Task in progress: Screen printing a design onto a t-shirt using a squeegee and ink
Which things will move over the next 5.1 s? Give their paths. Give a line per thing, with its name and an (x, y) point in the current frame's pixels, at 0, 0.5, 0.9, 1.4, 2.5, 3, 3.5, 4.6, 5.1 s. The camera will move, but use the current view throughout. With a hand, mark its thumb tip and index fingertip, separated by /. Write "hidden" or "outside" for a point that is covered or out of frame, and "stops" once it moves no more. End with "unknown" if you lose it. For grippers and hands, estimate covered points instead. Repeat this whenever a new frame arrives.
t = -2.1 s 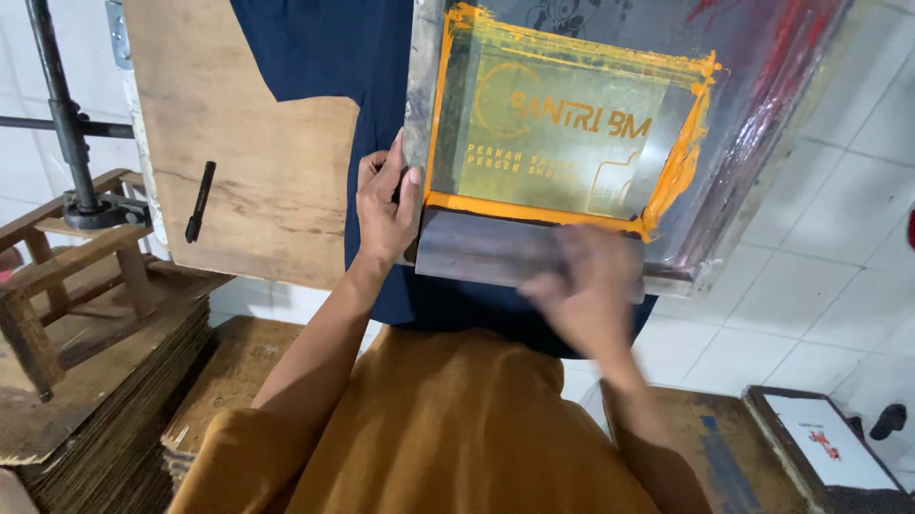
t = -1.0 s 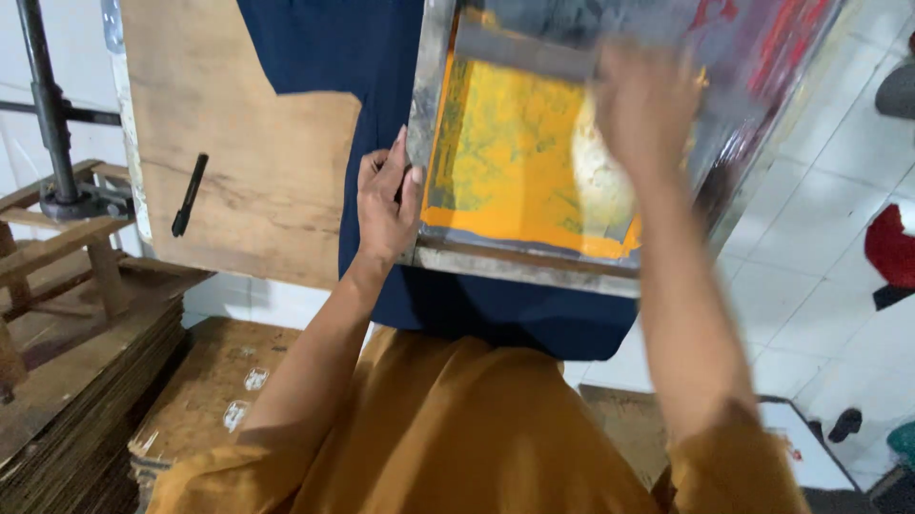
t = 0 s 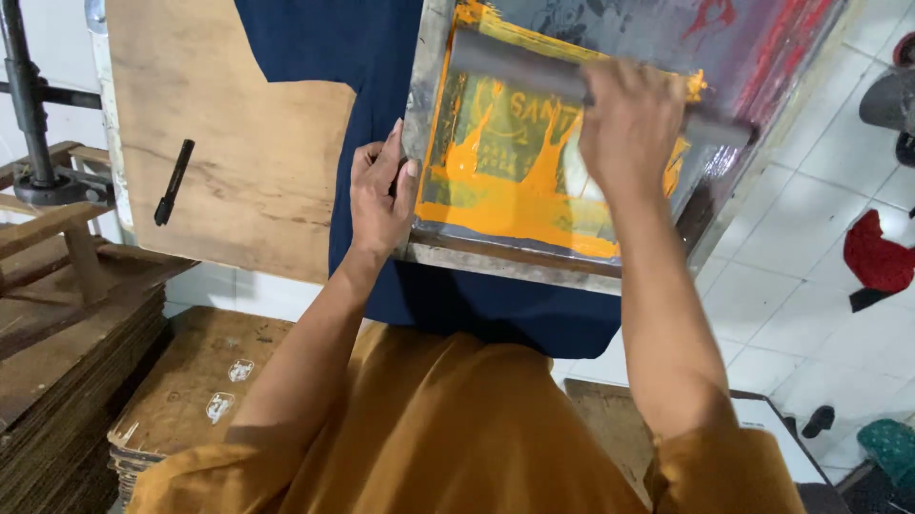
screen printing frame: (600, 121) (604, 122) (605, 118) (674, 198) (814, 508) outside (778, 329) (612, 140) (610, 140)
grey metal squeegee: (600, 86) (524, 257) (528, 257) (523, 326) outside outside (576, 440) (534, 255) (536, 253)
left hand: (407, 158)/(397, 118) (409, 162)/(400, 123) (413, 167)/(402, 128) (425, 229)/(424, 193) outside/(670, 506) outside/(659, 498) (547, 345)/(555, 287) (429, 166)/(414, 125) (429, 164)/(415, 124)
right hand: (594, 113)/(587, 84) (523, 270)/(535, 245) (739, 226)/(698, 252) (711, 347)/(698, 323) (631, 495)/(657, 502) unknown

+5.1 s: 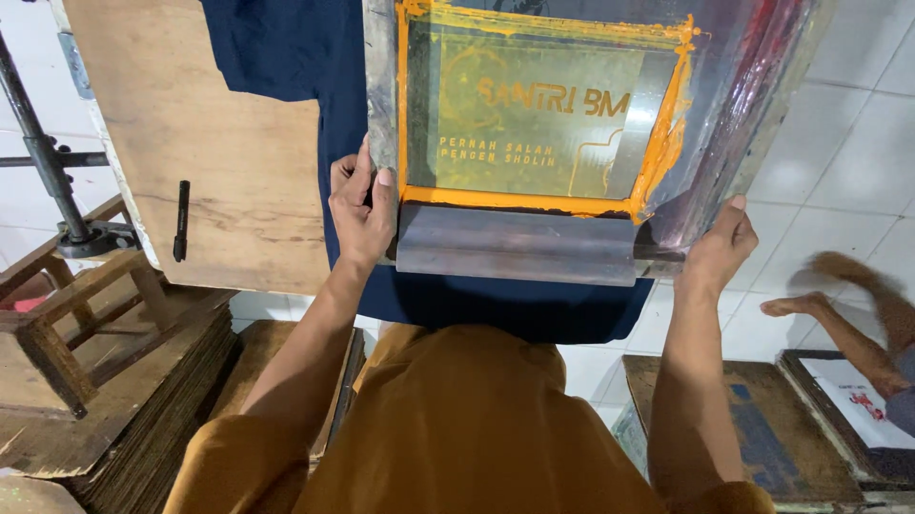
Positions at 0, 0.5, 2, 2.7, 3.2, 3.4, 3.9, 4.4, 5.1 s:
right hand: (741, 200)/(727, 235) (734, 205)/(709, 230) (741, 198)/(718, 202) (739, 198)/(733, 206) (728, 186)/(730, 200) (724, 199)/(723, 207) (725, 204)/(718, 214) (736, 199)/(726, 225) (737, 198)/(729, 220)

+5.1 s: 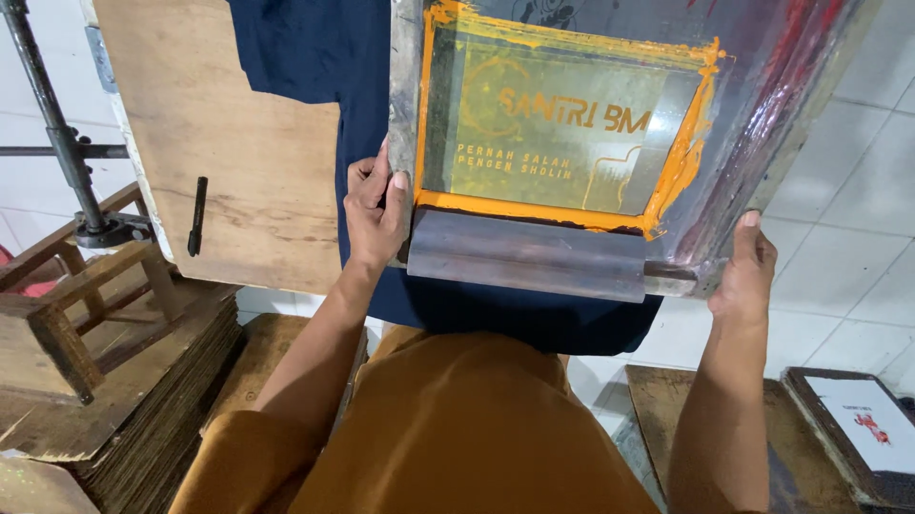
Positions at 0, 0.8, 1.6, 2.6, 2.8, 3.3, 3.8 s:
screen printing frame: (600, 126) (589, 132) (583, 123) (586, 92) (591, 89) (577, 110) (583, 119)
grey metal squeegee: (526, 256) (523, 254) (550, 233) (572, 110) (537, 218) (555, 165) (516, 257)
left hand: (397, 179)/(385, 142) (393, 174)/(379, 139) (395, 170)/(375, 135) (380, 166)/(363, 127) (385, 168)/(367, 129) (384, 169)/(369, 131) (389, 173)/(376, 136)
right hand: (753, 216)/(743, 237) (723, 212)/(755, 208) (534, 237)/(532, 211) (553, 109)/(547, 93) (530, 212)/(520, 194) (537, 174)/(529, 155) (666, 219)/(726, 199)

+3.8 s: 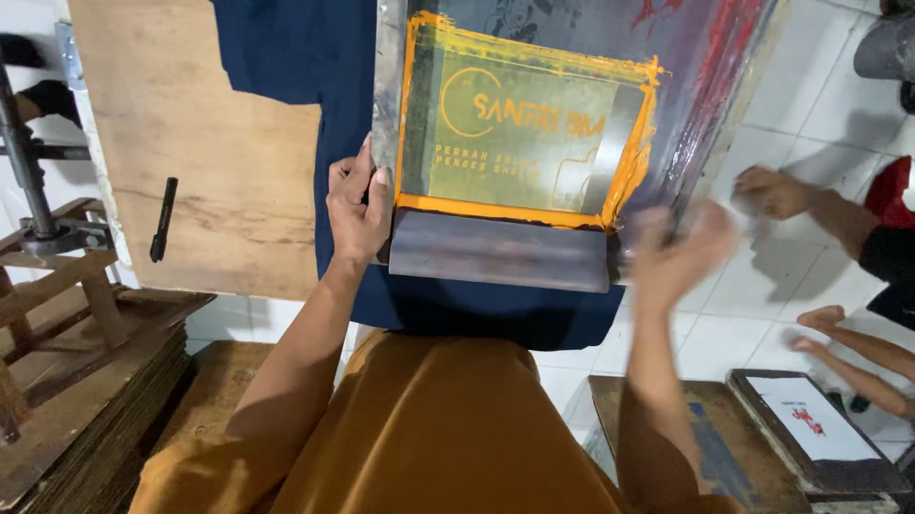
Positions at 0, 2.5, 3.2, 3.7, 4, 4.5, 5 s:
screen printing frame: (558, 121) (825, 414) (645, 156) (565, 120) stops
grey metal squeegee: (500, 251) (614, 513) (531, 314) (511, 243) stops
left hand: (377, 172)/(364, 137) (594, 452)/(605, 388) (425, 239)/(415, 197) (392, 175)/(373, 138) (390, 176)/(368, 140) (386, 174)/(371, 138) (382, 172)/(367, 137)
right hand: (632, 214)/(682, 194) outside (750, 298)/(740, 313) (721, 187)/(713, 207) (723, 187)/(712, 209) (720, 186)/(700, 192) (727, 177)/(696, 187)

